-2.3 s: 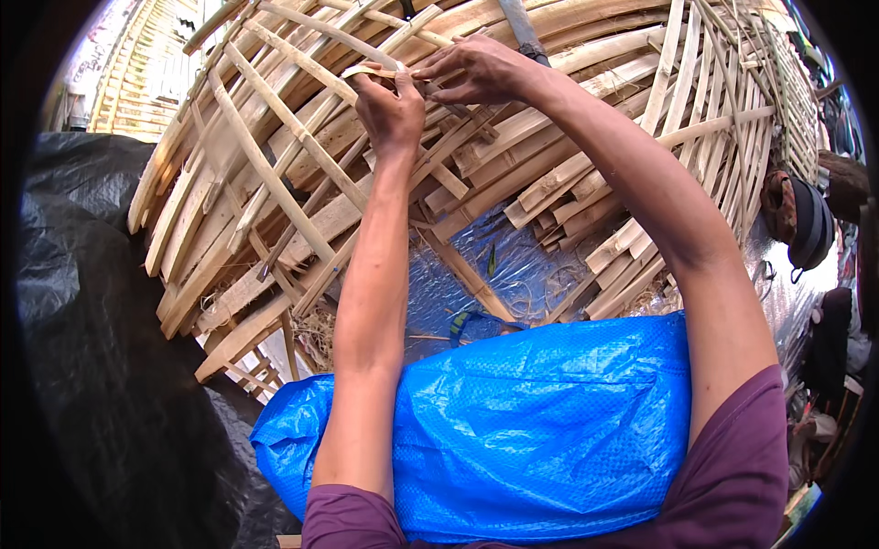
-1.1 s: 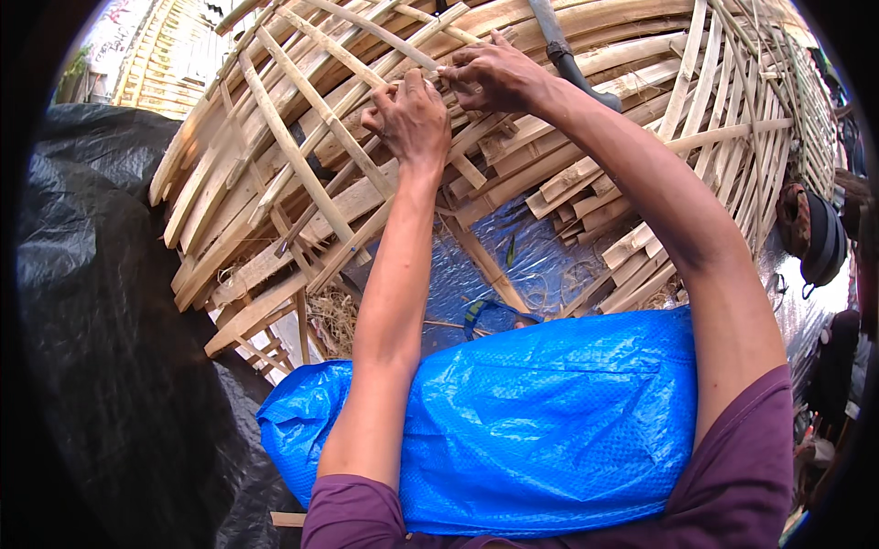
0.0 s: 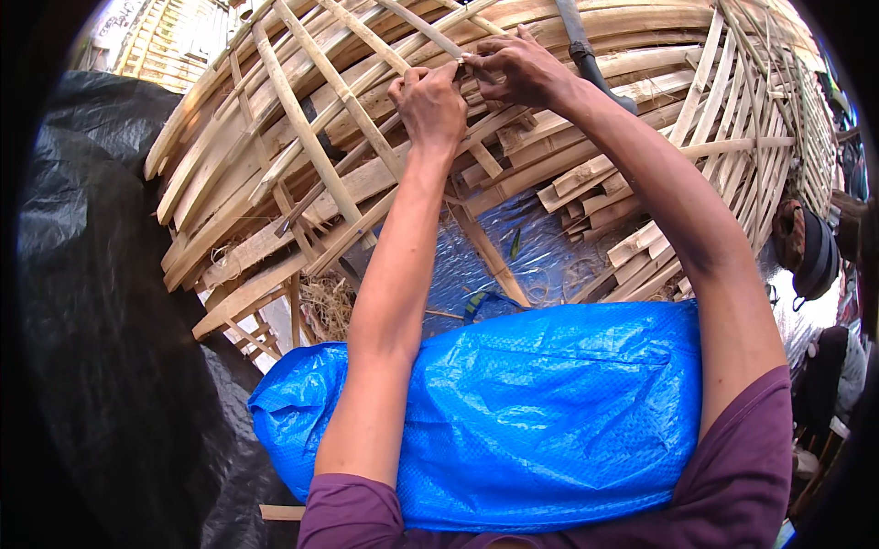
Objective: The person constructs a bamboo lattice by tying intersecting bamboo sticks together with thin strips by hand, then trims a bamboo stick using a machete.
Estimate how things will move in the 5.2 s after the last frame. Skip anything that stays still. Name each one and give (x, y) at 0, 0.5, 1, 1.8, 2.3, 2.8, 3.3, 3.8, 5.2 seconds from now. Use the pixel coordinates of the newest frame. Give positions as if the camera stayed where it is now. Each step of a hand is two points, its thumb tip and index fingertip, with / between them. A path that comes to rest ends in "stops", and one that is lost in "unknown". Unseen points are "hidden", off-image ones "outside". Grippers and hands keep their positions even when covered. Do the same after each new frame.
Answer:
thin bamboo tying strip: (460, 63) (467, 63) (467, 63) (467, 57) (464, 60) (467, 61) (465, 60) (470, 67) (479, 66)
left hand: (453, 81)/(457, 63) (464, 84)/(458, 61) (477, 77)/(448, 51) (482, 84)/(453, 50) (474, 85)/(448, 47) (471, 89)/(448, 52) (484, 83)/(457, 54) (486, 89)/(474, 90) (498, 82)/(489, 85)
right hand: (481, 81)/(465, 61) (484, 87)/(472, 61) (483, 90)/(474, 64) (489, 88)/(474, 60) (491, 95)/(472, 62) stops

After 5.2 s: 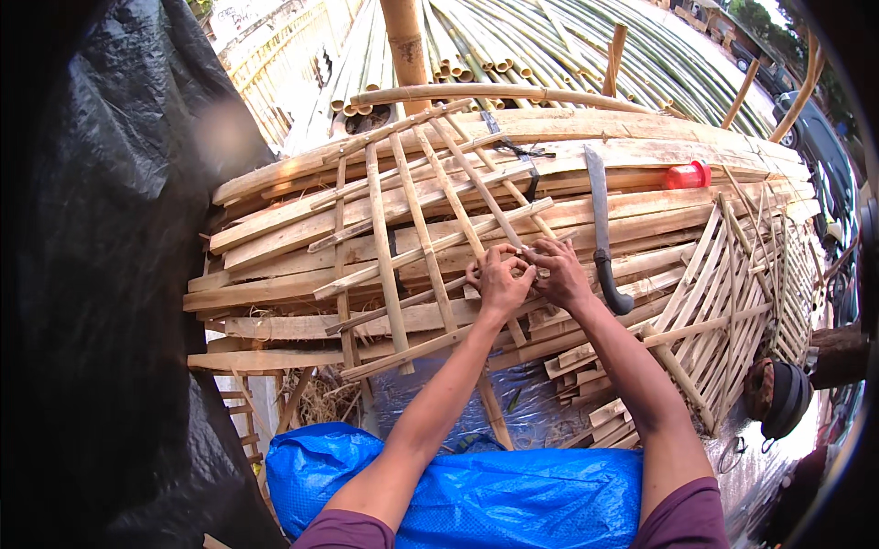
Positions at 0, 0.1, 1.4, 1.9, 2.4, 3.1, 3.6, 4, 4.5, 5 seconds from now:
left hand: (534, 269)/(527, 270) (534, 271)/(527, 270) (525, 272)/(511, 249) (532, 272)/(520, 248) (530, 272)/(517, 246) (516, 282)/(519, 254) (516, 284)/(526, 255) (510, 280)/(525, 252) stops
right hand: (527, 281)/(522, 252) (528, 280)/(522, 252) (534, 249)/(537, 250) (535, 253)/(537, 249) (539, 248)/(542, 252) (538, 253)/(540, 254) (539, 254)/(542, 257) (541, 254)/(548, 247) (532, 263)/(538, 258) (528, 256)/(533, 271)

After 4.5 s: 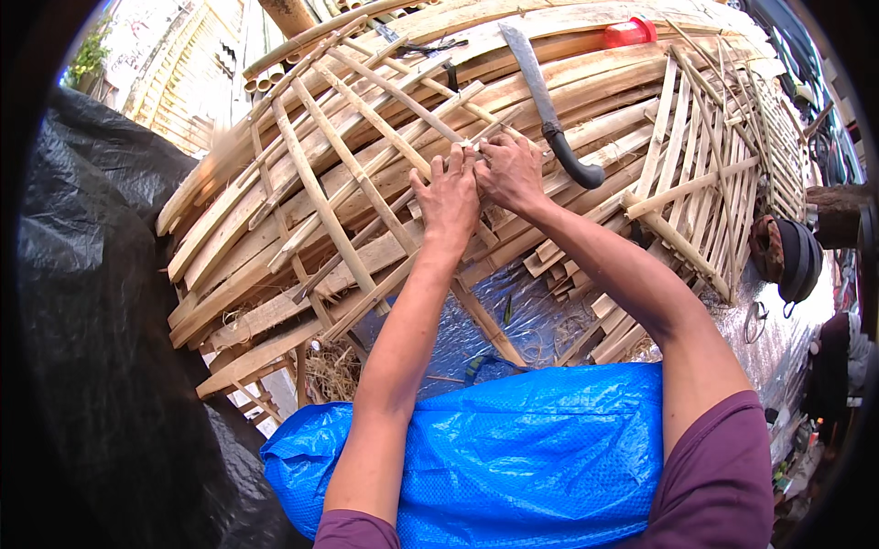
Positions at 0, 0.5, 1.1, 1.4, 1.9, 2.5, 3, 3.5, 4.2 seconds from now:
left hand: (462, 183)/(466, 148) (459, 186)/(466, 150) (455, 189)/(465, 150) (455, 191)/(465, 149) (456, 190)/(468, 147) (464, 188)/(435, 133) (463, 191)/(446, 139) (465, 196)/(436, 134) (466, 182)/(449, 137)
right hand: (477, 157)/(483, 151) (470, 151)/(482, 165) (477, 132)/(475, 144) (476, 136)/(475, 148) (485, 139)/(491, 147) (479, 167)/(478, 140) (466, 154)/(486, 126) (466, 151)/(484, 122) (482, 145)/(480, 121)

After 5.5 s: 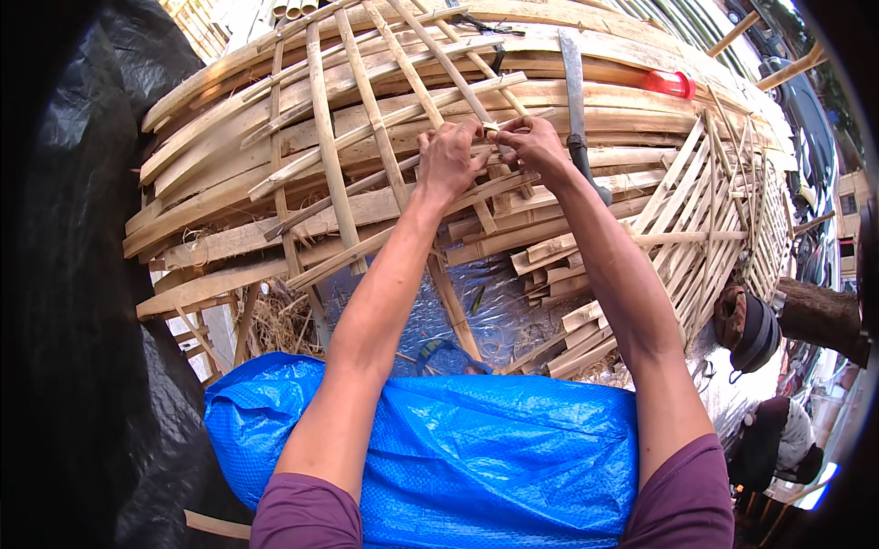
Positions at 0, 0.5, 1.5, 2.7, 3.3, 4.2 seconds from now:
left hand: (485, 154)/(479, 133) (485, 152)/(482, 134) (489, 134)/(485, 114) (480, 129)/(481, 117) (477, 131)/(481, 118) (484, 140)/(482, 116)
right hand: (492, 133)/(501, 135) (496, 141)/(499, 132) (494, 153)/(503, 142) (488, 138)/(493, 133) (489, 145)/(487, 132) (497, 138)/(495, 122)

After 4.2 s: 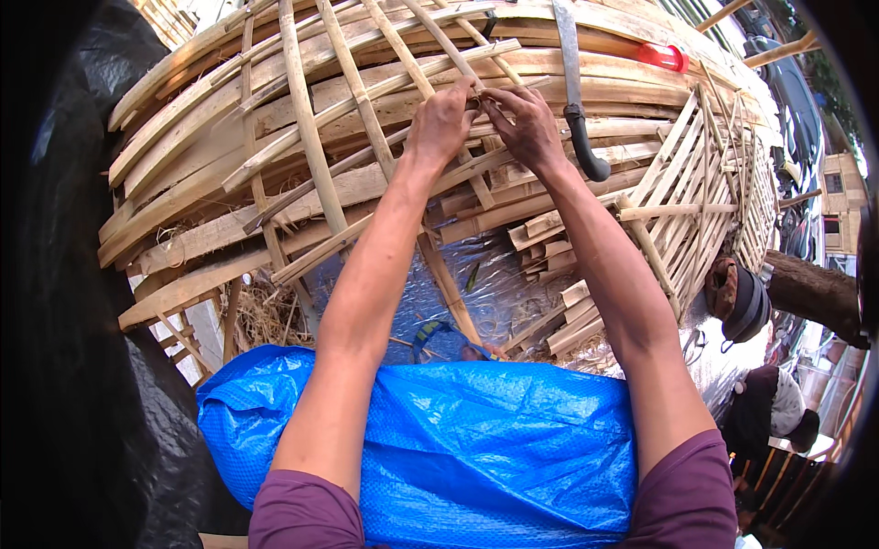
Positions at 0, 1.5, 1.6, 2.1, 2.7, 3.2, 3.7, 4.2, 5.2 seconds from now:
left hand: (474, 110)/(472, 85) (472, 98)/(471, 84) (474, 100)/(473, 84) (459, 93)/(464, 86) (447, 97)/(456, 90) (472, 120)/(465, 95) (476, 121)/(468, 87) (475, 110)/(464, 99) (471, 107)/(467, 91)
right hand: (489, 108)/(487, 91) (481, 107)/(484, 90) (482, 103)/(486, 91) (483, 114)/(485, 92) (490, 118)/(477, 99) stops

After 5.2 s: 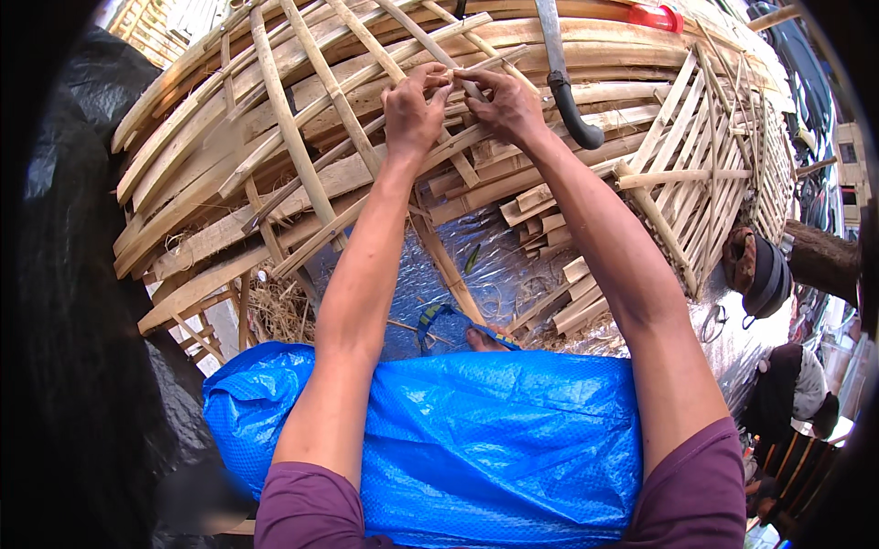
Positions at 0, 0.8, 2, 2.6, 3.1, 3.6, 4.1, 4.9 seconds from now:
left hand: (451, 86)/(445, 71) (446, 87)/(438, 71) (437, 79)/(434, 69) (433, 77)/(436, 69) (434, 74)/(436, 75) (431, 68)/(426, 66) (443, 71)/(439, 73) (440, 70)/(440, 70)
right hand: (471, 98)/(458, 75) (469, 98)/(458, 77) (457, 103)/(456, 76) (453, 94)/(459, 77) stops

